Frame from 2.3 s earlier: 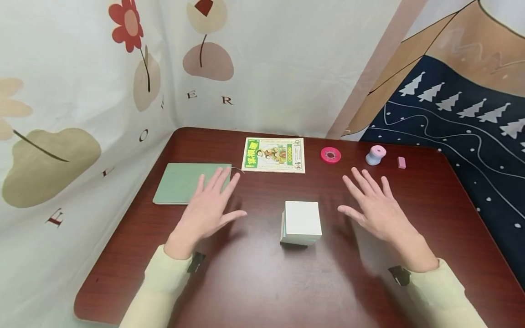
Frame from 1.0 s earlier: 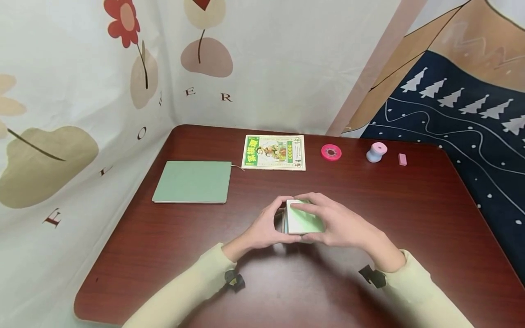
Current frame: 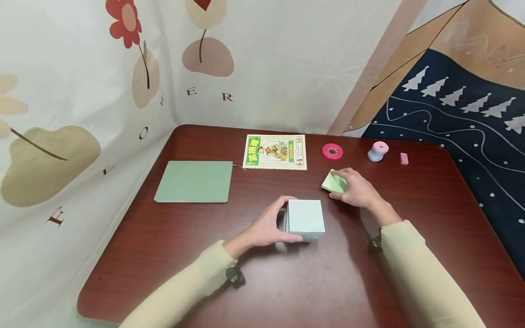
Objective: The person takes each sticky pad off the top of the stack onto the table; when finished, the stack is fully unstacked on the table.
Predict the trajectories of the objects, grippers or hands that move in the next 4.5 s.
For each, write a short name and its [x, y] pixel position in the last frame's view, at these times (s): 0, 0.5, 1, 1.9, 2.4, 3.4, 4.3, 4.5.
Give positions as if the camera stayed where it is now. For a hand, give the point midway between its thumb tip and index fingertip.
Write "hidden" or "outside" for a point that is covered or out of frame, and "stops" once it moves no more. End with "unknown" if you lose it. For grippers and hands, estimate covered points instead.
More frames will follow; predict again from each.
blue sticky pad: [306, 216] [306, 216] [306, 216] [308, 212] [362, 184] [368, 196] stops
right hand: [324, 183] [324, 184] [298, 196] [296, 217] [349, 188] [357, 198] [300, 214] [293, 222]

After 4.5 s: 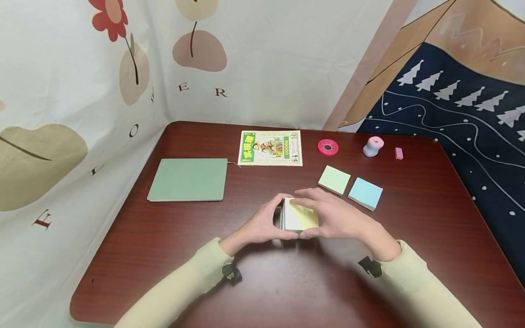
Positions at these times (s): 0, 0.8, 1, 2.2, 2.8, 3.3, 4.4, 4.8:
yellow sticky pad: [301, 214] [343, 196] [375, 189] [398, 208] stops
yellow sticky pad: hidden [301, 216] [301, 216] [301, 216] [301, 216] [301, 216] [378, 169] [376, 168]
right hand: [289, 220] [332, 199] [361, 192] [385, 199] [303, 214] [289, 223] [370, 171] [369, 171]

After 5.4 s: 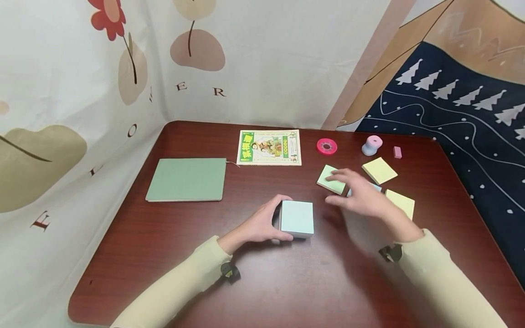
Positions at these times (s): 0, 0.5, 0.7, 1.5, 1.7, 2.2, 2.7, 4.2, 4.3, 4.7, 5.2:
blue sticky pad: [297, 217] [297, 217] [297, 217] [331, 199] [326, 204] [324, 201] stops
blue sticky pad: hidden hidden hidden [296, 218] [296, 218] [296, 218] [296, 218] [335, 212] [348, 213] stops
right hand: [319, 190] [285, 225] [284, 223] [321, 202] [314, 208] [312, 207] [312, 201] [321, 215] [333, 216] [340, 218] [339, 217]

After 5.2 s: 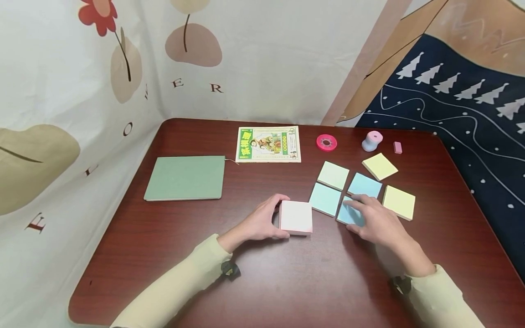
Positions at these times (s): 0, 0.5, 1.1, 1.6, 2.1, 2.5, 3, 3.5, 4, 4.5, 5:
pink sticky pad: [296, 216] [296, 216] [295, 216] [327, 217] [387, 226] [388, 230] stops
pink sticky pad: hidden hidden hidden [295, 218] [295, 218] [295, 218] [295, 218] [295, 218] [294, 218] [315, 201] [295, 179]
right hand: [339, 215] [304, 221] [280, 221] [314, 219] [372, 227] [374, 230] [373, 229] [310, 225] [285, 224] [304, 208] [286, 184]

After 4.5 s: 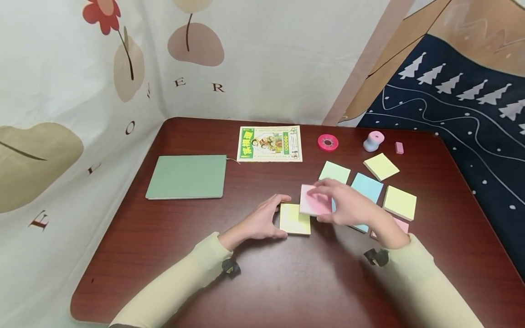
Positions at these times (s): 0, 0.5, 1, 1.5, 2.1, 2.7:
pink sticky pad: [316, 200] [296, 178] stops
yellow sticky pad: [295, 219] [295, 219] [295, 219] [295, 219] [295, 218] [341, 192]
right hand: [305, 207] [288, 184] [286, 185] [290, 212] [288, 222] [334, 196]

